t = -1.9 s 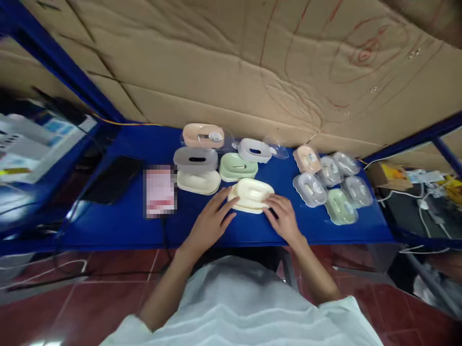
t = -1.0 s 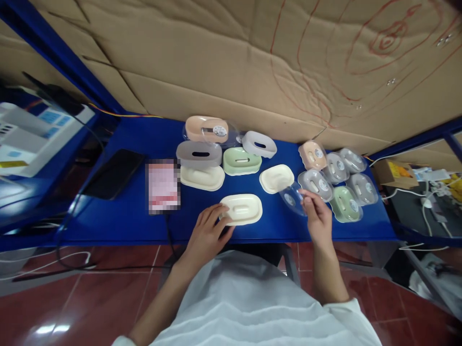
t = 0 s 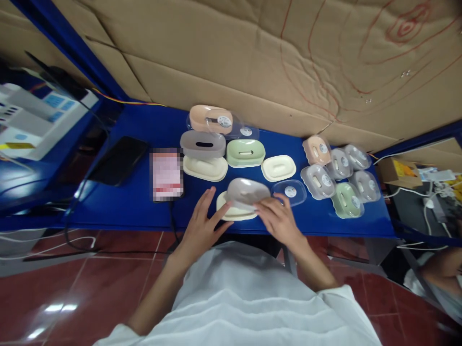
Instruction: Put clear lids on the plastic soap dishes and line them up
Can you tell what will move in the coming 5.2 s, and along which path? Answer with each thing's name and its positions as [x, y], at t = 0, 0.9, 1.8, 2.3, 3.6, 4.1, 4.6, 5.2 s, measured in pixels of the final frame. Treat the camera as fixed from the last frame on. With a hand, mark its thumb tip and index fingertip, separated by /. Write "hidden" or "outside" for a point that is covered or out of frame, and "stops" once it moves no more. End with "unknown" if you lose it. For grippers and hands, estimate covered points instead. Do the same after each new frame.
lavender soap dish body: [248, 192] [248, 198] hidden hidden [256, 207] [256, 209] [294, 191] [290, 159]
cream soap dish tray: [279, 168] [280, 173] [247, 192] [249, 192] [265, 176] [265, 176] [255, 184] [253, 206]
clear lid with sticker: [289, 192] [289, 192] [289, 192] [289, 192] [257, 203] [257, 205] [296, 188] [291, 154]
green soap dish body: [245, 153] [245, 153] [245, 153] [245, 153] [245, 153] [245, 153] [245, 153] [263, 173]
left hand: [228, 219]/[232, 202] [238, 214]/[243, 199] [237, 213]/[241, 195] [238, 212]/[240, 194] [246, 225]/[250, 201] [244, 226]/[250, 209] [250, 209]/[252, 200] [239, 221]/[240, 219]
right hand: [260, 211]/[251, 206] [289, 180]/[284, 179] [257, 214]/[242, 203] [252, 212]/[246, 203] [265, 223]/[259, 209] [263, 226]/[255, 216] [293, 207]/[301, 191] [271, 185]/[264, 183]

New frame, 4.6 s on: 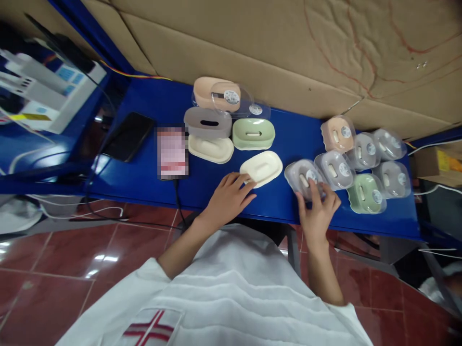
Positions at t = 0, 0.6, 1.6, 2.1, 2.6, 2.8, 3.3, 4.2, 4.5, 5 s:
lavender soap dish body: [303, 179] [298, 141] stops
cream soap dish tray: [261, 168] [257, 191] hidden hidden hidden hidden hidden hidden hidden hidden
clear lid with sticker: [307, 176] [305, 135] [305, 135] [305, 135] [305, 135] [305, 135] [305, 135] hidden hidden hidden
green soap dish body: [253, 134] [271, 157] [251, 189] [249, 188] [251, 195] [249, 196] [252, 194] [315, 129] stops
clear lid with sticker: [231, 97] [231, 97] [231, 97] [243, 110] [265, 162] [266, 171] [251, 190] [319, 125] stops
gray soap dish body: [208, 122] [208, 122] [208, 122] [208, 122] [208, 122] [208, 122] [208, 122] [208, 122] [208, 122] [227, 131]
cream soap dish tray: hidden [253, 140] [253, 140] [253, 140] [253, 140] [253, 140] [253, 140] [256, 142] [251, 190] [236, 190]
left hand: [254, 194]/[257, 185] [242, 205]/[244, 203] [238, 206]/[247, 198] [237, 206]/[245, 196] [243, 211]/[250, 200] [239, 211]/[241, 189] [243, 209]/[247, 188] [256, 176]/[263, 156] [248, 205]/[255, 200] [229, 205]/[234, 200]
right hand: [302, 196]/[312, 179] [279, 171]/[272, 168] [260, 184]/[251, 176] [252, 129]/[251, 116] [269, 178]/[274, 154] [276, 191]/[275, 169] [259, 212]/[253, 195] [303, 146]/[328, 126] [269, 153]/[259, 136] [236, 150]/[234, 139]

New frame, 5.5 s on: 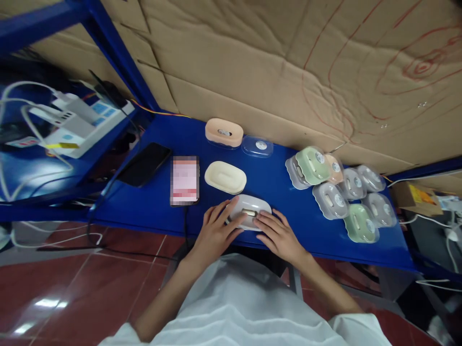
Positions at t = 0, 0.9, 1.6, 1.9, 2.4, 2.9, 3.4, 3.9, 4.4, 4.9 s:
gray soap dish body: [250, 211] [250, 217] [263, 208] [263, 169] [275, 176] stops
clear lid with sticker: [258, 146] [273, 178] [265, 206] [265, 166] [277, 173] stops
peach soap dish body: [224, 132] [224, 132] [224, 132] [224, 132] [225, 145] [247, 206] [244, 212] [246, 212] [244, 208] [243, 189]
cream soap dish tray: [225, 177] [225, 177] [225, 177] [243, 198] [243, 212] hidden hidden hidden hidden hidden
clear lid with sticker: hidden hidden hidden hidden [218, 138] [218, 138] [222, 151] [247, 210] [248, 211] [248, 192]
left hand: [239, 226]/[246, 215] [238, 232]/[243, 216] [250, 224]/[246, 195] [245, 225]/[257, 214] [233, 226]/[240, 211] [236, 223]/[244, 212] [237, 227]/[240, 217] [239, 227]/[235, 203] [241, 225]/[231, 206] [244, 202]/[231, 189]
right hand: [260, 236]/[251, 223] [271, 187]/[271, 173] [263, 224]/[255, 210] [262, 173]/[256, 155] [235, 161]/[229, 155] [252, 227]/[239, 214] [221, 163]/[222, 147] [255, 233]/[245, 219] [260, 228]/[267, 203] [317, 191]/[326, 175]

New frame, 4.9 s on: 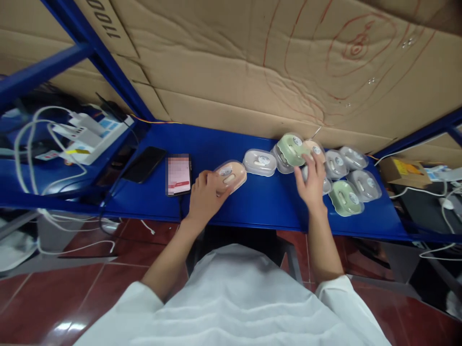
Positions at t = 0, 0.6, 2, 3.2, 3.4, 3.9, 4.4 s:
green soap dish body: [292, 150] [277, 149] [263, 146] [264, 132] stops
clear lid with sticker: [295, 146] [275, 143] [250, 143] [250, 143] [250, 143] hidden hidden
gray soap dish body: [260, 162] [260, 162] [260, 162] [256, 175] stops
peach soap dish body: [230, 177] [233, 177] [223, 153] [213, 142] stops
clear lid with sticker: [229, 173] [230, 155] [212, 127] stops
left hand: [231, 187]/[219, 176] [227, 164]/[221, 152] [231, 169]/[240, 160] [227, 172]/[227, 171] [227, 171]/[227, 170] [226, 175]/[229, 173] [225, 175]/[233, 175]
right hand: [294, 169]/[302, 154] [279, 155]/[282, 141] [266, 156]/[266, 155] [251, 181]/[256, 173] [253, 187]/[256, 173] [288, 156]/[289, 149] [291, 156]/[291, 152]

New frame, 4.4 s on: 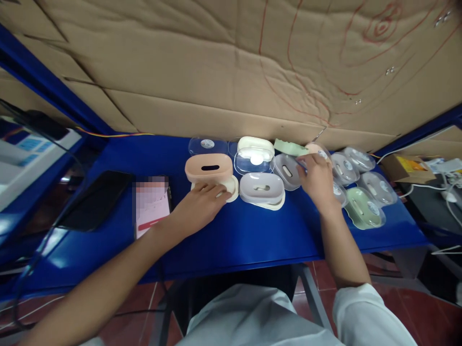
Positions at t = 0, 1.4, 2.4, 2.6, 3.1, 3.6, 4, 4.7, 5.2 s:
cream soap dish tray: [225, 189] [223, 187] [222, 188] [220, 187] [219, 187] [220, 188] [222, 188] [214, 193] [214, 193]
peach soap dish body: [317, 154] [313, 156] [299, 143] stops
gray soap dish body: [338, 195] [338, 195] [324, 188] [321, 189] [321, 184] [304, 166] [307, 164] stops
green soap dish body: [364, 209] [364, 209] [364, 209] [364, 209] [364, 209] [364, 209] [355, 208] [322, 237] [272, 223]
clear lid with sticker: [369, 207] [369, 207] [369, 207] [369, 207] [369, 207] [369, 207] [359, 206] [330, 239] [291, 143]
left hand: [220, 200]/[230, 197] [217, 200]/[231, 198] [214, 200]/[231, 197] [215, 200]/[232, 197] [213, 200]/[232, 197] [213, 201]/[232, 197] [218, 204]/[233, 198] [325, 244]/[308, 216] [259, 229]/[255, 207]
right hand: [300, 166]/[297, 160] [307, 169]/[306, 163] [322, 185]/[321, 172] [329, 184]/[327, 179] [330, 193]/[329, 190] [319, 175]/[320, 161] [356, 211]/[368, 202] [321, 255]/[337, 228] [294, 163]/[291, 143]

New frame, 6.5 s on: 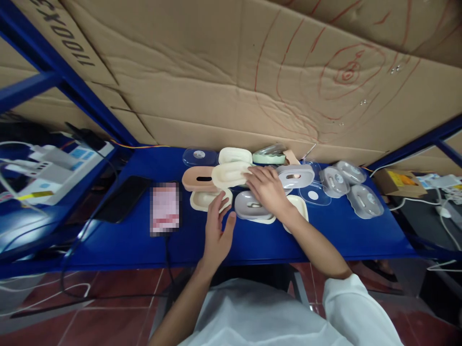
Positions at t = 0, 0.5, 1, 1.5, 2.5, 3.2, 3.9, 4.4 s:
green soap dish body: [245, 182] [249, 170] [249, 170] [249, 170] [249, 170] [249, 170] hidden hidden
cream soap dish tray: [232, 174] [240, 186] stops
gray soap dish body: [365, 202] [366, 201] [324, 220] [234, 209] [246, 157] stops
clear lid with sticker: [369, 199] [369, 198] [331, 219] [271, 177] hidden hidden hidden hidden
gray soap dish body: [334, 182] [334, 182] [334, 182] [334, 182] [333, 180] [259, 193] [286, 166] [318, 169]
clear lid with sticker: [338, 179] [338, 179] [338, 179] [338, 179] [336, 177] [278, 190] [274, 166] [272, 153]
cream soap dish tray: hidden hidden hidden hidden hidden [242, 196] [250, 173] [233, 148]
left hand: [234, 212]/[225, 193] [231, 215]/[229, 202] [276, 258]/[261, 219] [239, 221]/[210, 194] [233, 186]/[216, 170] [265, 203]/[257, 182] [253, 173]/[242, 161] [226, 143]/[217, 139]
right hand: [248, 182]/[242, 176] [342, 202]/[361, 194] [331, 237]/[344, 222] [251, 193]/[252, 169] [332, 178]/[340, 173] [282, 210]/[287, 180] [294, 189]/[291, 176] [340, 169]/[345, 165]

